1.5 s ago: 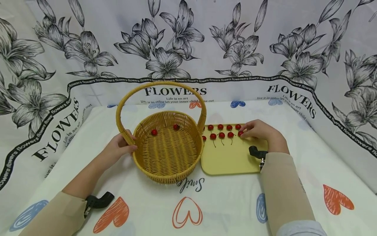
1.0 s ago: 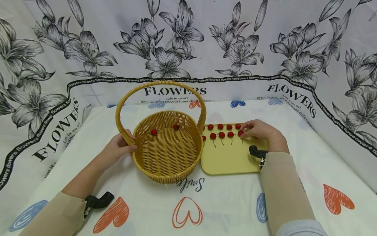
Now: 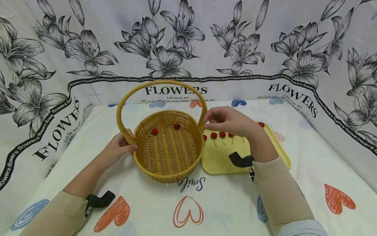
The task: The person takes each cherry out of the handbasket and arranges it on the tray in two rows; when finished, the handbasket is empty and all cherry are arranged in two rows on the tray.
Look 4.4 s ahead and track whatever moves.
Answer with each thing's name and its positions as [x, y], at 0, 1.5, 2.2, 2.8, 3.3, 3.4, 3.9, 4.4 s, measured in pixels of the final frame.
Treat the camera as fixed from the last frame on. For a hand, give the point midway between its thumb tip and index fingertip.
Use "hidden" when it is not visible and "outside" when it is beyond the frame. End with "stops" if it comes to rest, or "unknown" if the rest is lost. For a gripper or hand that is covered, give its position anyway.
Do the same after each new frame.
red cherry: [177, 127] hidden hidden hidden hidden hidden [180, 131] [204, 124]
right hand: [202, 126] [168, 125] [168, 128] [164, 133] [167, 132] [163, 131] [175, 132] [200, 124]

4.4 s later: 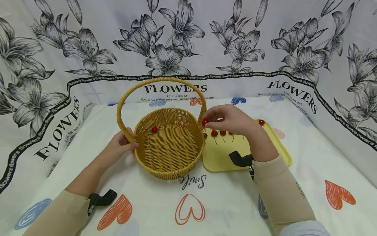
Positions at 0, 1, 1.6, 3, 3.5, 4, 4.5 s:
red cherry: [204, 123] [250, 123] [251, 130] stops
right hand: [200, 123] [246, 124] [247, 130] [222, 115] [196, 129] [163, 130] [154, 131]

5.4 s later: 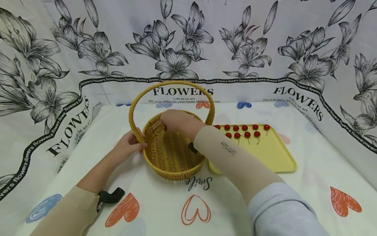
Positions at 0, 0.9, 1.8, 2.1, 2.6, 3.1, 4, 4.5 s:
red cherry: hidden [182, 130] [212, 124] [225, 118] [249, 114] [266, 121] [267, 131] [266, 132]
right hand: [164, 130] [178, 131] [209, 124] [223, 118] [248, 113] [262, 120] [263, 130] [263, 130]

